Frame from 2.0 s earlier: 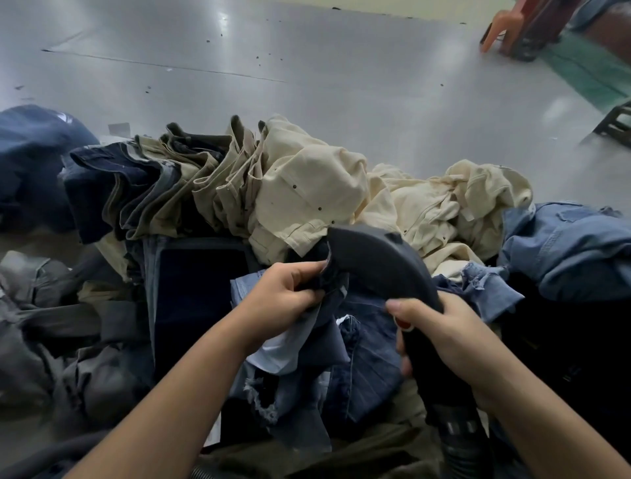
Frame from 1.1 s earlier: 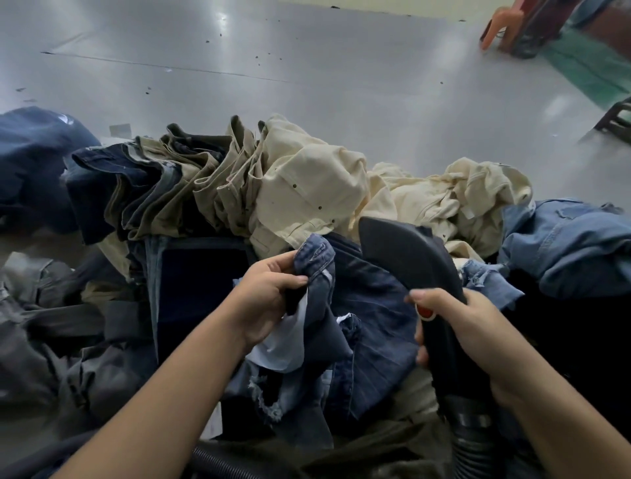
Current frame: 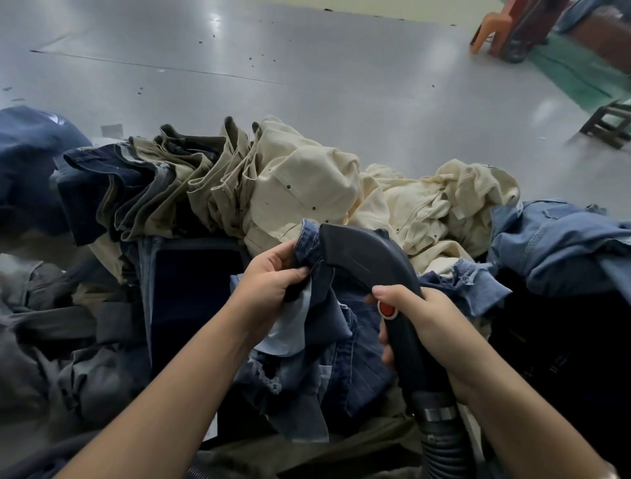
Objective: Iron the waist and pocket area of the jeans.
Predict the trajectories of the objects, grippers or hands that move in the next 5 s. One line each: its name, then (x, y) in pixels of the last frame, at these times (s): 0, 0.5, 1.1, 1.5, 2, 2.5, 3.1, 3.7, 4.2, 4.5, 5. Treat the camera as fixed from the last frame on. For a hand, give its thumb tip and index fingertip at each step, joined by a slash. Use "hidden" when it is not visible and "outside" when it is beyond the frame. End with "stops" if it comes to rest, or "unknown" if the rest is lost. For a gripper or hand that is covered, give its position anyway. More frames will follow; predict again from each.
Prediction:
black handheld steamer with hose: (389, 274) (389, 274) (414, 271) (419, 248) (414, 247) (376, 297) (375, 300) (389, 268) (382, 285) (426, 260) (397, 274)
dark blue jeans with pale pocket lining: (299, 334) (297, 336) (297, 338) (298, 344) (285, 343) (284, 353) (289, 354) (287, 360) (286, 352) (285, 346) (296, 342)
left hand: (307, 273)/(324, 240) (305, 281)/(325, 250) (303, 280)/(322, 247) (310, 289)/(342, 258) (298, 277)/(316, 260) (298, 272)/(321, 268) (299, 271)/(324, 265) (306, 278)/(331, 275) (298, 269)/(320, 263) (285, 261)/(307, 254) (299, 259)/(318, 254)
right hand: (366, 291)/(368, 311) (362, 290)/(362, 309) (383, 289)/(384, 309) (392, 259)/(382, 276) (392, 283)/(395, 303) (365, 329)/(375, 322) (366, 334)/(370, 331) (367, 296)/(369, 301) (369, 317)/(381, 322) (400, 295)/(401, 310) (375, 302)/(382, 322)

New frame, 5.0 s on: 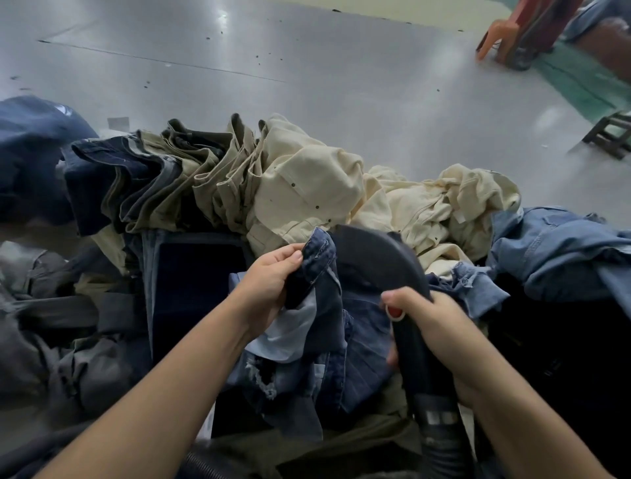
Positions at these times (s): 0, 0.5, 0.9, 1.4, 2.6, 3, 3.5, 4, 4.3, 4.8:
black handheld steamer with hose: (399, 274) (401, 244) (384, 253) (340, 301) (401, 297) (414, 292) (398, 301) (432, 284) (420, 296) (430, 278)
dark blue jeans with pale pocket lining: (298, 338) (300, 346) (302, 347) (291, 366) (301, 350) (280, 338) (259, 325) (266, 346) (284, 332) (287, 342)
left hand: (303, 256)/(322, 252) (323, 295)/(344, 273) (316, 275)/(290, 277) (327, 288)/(330, 305) (340, 313)/(357, 287) (282, 258)/(296, 253) (331, 296)/(343, 283) (332, 314)/(313, 307) (306, 222)/(318, 248) (327, 239)/(332, 258)
right hand: (377, 301)/(383, 320) (381, 272)/(363, 273) (361, 275)/(358, 285) (330, 338)/(328, 322) (378, 323)/(395, 337) (391, 317)/(403, 332) (379, 321)/(391, 336) (407, 306)/(418, 322) (403, 329)/(412, 345) (407, 315)/(402, 325)

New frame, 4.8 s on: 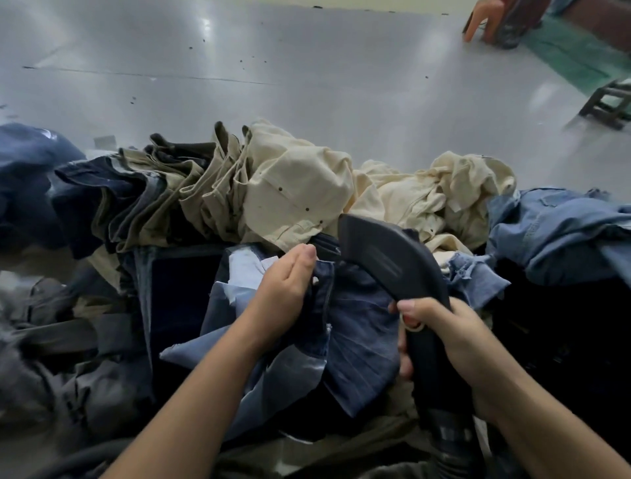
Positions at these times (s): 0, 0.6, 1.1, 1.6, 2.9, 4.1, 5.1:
black handheld steamer with hose: (414, 277) (417, 289) (401, 297) (418, 268) hidden (388, 302) (396, 288)
dark blue jeans with pale pocket lining: (276, 354) (270, 350) (275, 356) (283, 356) hidden (267, 369) (305, 326)
left hand: (309, 244)/(318, 262) (298, 236)/(305, 268) (300, 243)/(310, 277) (311, 244)/(311, 274) unknown
right hand: (392, 319)/(390, 327) (404, 341)/(400, 356) (390, 350)/(392, 368) (407, 320)/(389, 324) unknown

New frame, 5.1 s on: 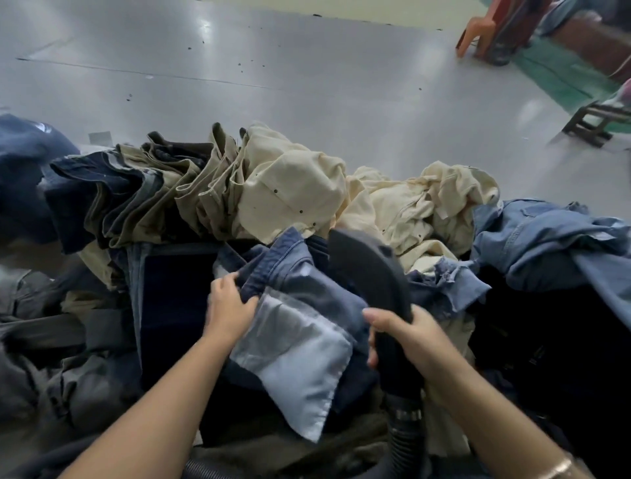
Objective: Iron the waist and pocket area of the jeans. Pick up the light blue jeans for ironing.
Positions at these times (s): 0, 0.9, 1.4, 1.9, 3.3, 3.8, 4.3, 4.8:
black handheld steamer with hose: (385, 286) (411, 264) outside (575, 250) (446, 270) (504, 258) (448, 261) (403, 267)
dark blue jeans with pale pocket lining: (296, 326) (341, 303) outside outside stops
light blue jeans: (454, 283) (454, 283) (454, 283) (467, 272) hidden (369, 243) (279, 289) (247, 310)
left hand: (255, 293)/(237, 273) (332, 306)/(322, 276) outside (482, 315)/(487, 321) unknown
right hand: (348, 323)/(370, 332) (381, 304)/(384, 296) outside (525, 271)/(537, 280) (415, 298)/(410, 291) (459, 298)/(460, 296) (415, 303)/(423, 303) (379, 312)/(391, 310)

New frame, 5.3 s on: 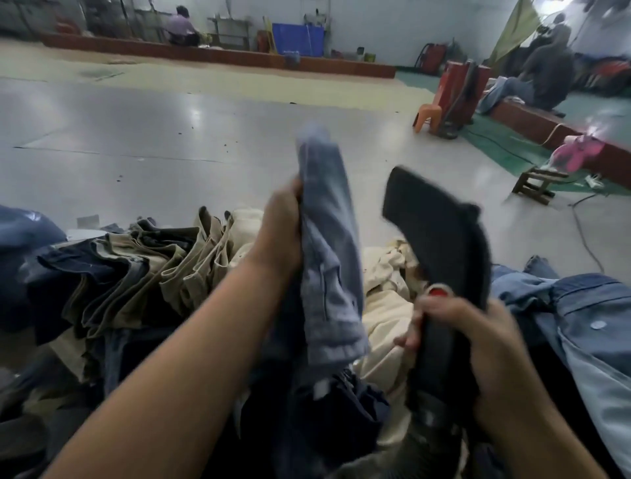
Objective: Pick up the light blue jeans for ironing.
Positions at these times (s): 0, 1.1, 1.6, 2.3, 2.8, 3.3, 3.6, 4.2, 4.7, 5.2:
black handheld steamer with hose: (454, 259) (380, 317) (388, 332) (439, 311) (405, 330) (355, 354) (395, 326) (363, 378) (327, 341) (391, 294)
light blue jeans: (323, 272) (283, 309) (285, 323) (225, 173) (275, 357) (262, 368) (276, 358) (263, 364) (267, 379) (281, 382)
left hand: (323, 176)/(354, 196) (323, 378)/(349, 363) (228, 312)/(236, 321) (248, 159)/(256, 167) (259, 339)/(257, 326) (256, 367)/(255, 366) (265, 286)/(256, 322) (247, 303)/(259, 309) (275, 302)/(295, 316) (264, 323)/(284, 340)
right hand: (412, 317)/(412, 321) (359, 357)/(367, 361) (366, 375)/(372, 372) (402, 355)/(405, 355) (375, 366)/(385, 370) (341, 396)/(350, 392) (359, 398)/(375, 382) (352, 436)/(345, 406) (303, 387)/(307, 354) (363, 318)/(360, 321)

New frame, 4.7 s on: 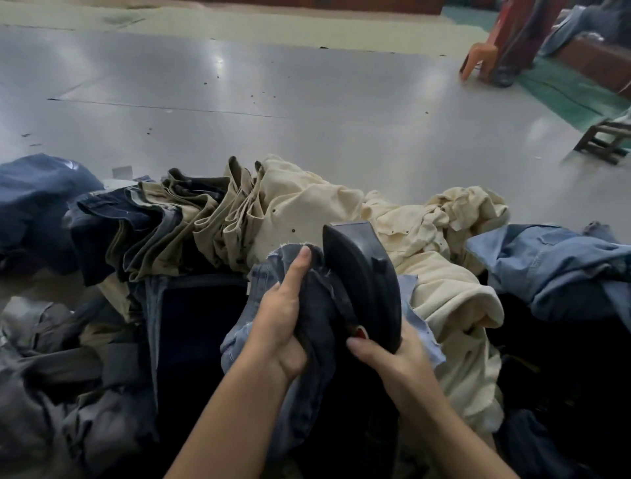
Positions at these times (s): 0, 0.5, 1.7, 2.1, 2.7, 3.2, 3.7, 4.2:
black handheld steamer with hose: (373, 296) (449, 249) (475, 286) (424, 313) (432, 264) (461, 239) (483, 263) (429, 363)
light blue jeans: (311, 331) (328, 335) (330, 329) (326, 350) (328, 339) (354, 341) (347, 340) (326, 328)
left hand: (318, 252)/(335, 269) (305, 273)/(325, 292) (289, 269)/(333, 287) (320, 281)/(361, 303) (307, 263)/(328, 290) (393, 374)/(373, 326) (328, 298)/(352, 301) (291, 267)/(323, 278)
right hand: (347, 341)/(349, 309) (414, 275)/(410, 277) (451, 343)/(441, 347) (414, 373)/(419, 371) (399, 306)/(398, 299) (422, 280)/(429, 279) (442, 298)/(447, 294) (427, 440)/(395, 384)

